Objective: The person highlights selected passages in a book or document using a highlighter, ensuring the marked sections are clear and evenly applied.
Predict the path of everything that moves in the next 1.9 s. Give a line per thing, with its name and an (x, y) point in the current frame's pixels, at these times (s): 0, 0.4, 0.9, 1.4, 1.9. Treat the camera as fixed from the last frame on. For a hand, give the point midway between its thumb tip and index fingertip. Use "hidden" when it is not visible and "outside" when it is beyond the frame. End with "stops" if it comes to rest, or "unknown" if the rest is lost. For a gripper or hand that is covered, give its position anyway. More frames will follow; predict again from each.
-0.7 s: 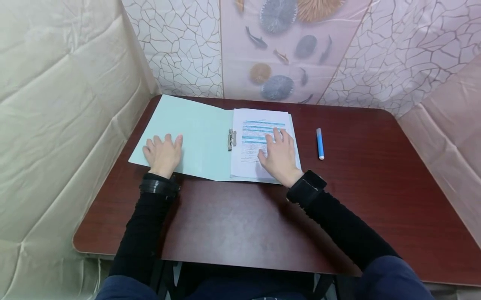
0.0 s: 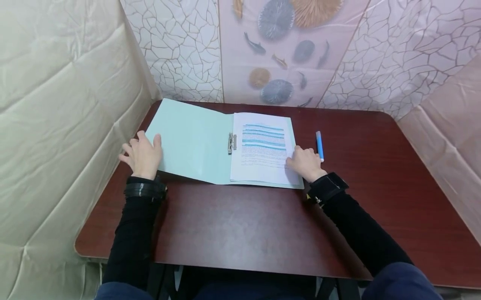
light green folder: (218, 145) (220, 144) (250, 148) (263, 135) (265, 145)
left hand: (156, 134) (165, 114) (216, 104) (261, 135) (271, 158)
right hand: (297, 157) (300, 159) (301, 158) (305, 150) unknown

